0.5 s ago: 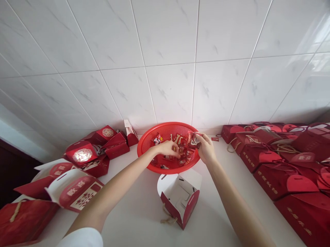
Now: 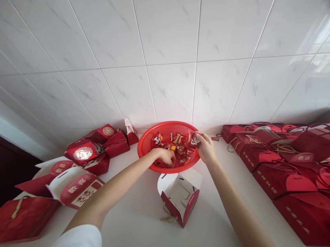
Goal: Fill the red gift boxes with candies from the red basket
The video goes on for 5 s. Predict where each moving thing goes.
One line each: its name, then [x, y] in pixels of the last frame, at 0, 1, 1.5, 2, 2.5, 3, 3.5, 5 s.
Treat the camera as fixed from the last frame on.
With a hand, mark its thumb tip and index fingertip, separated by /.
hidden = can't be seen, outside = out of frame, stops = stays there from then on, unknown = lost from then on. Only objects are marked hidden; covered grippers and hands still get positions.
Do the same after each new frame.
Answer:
bunch of red candy packets: [193, 141] [193, 141] [193, 141] [194, 140] [193, 141] [193, 140] [193, 140] [179, 177]
left hand: [171, 169]/[173, 169] [174, 145]/[173, 147] [174, 158]/[176, 151] [167, 142]/[168, 144] [163, 142]/[167, 141] [165, 148]/[166, 147] [176, 143]/[174, 144] [166, 153]/[167, 151]
right hand: [196, 133]/[196, 134] [196, 133]/[196, 134] [196, 133]/[196, 134] [196, 133]/[196, 134] [196, 133]/[196, 134] [196, 133]/[196, 134] [196, 133]/[196, 134] [180, 174]/[179, 176]

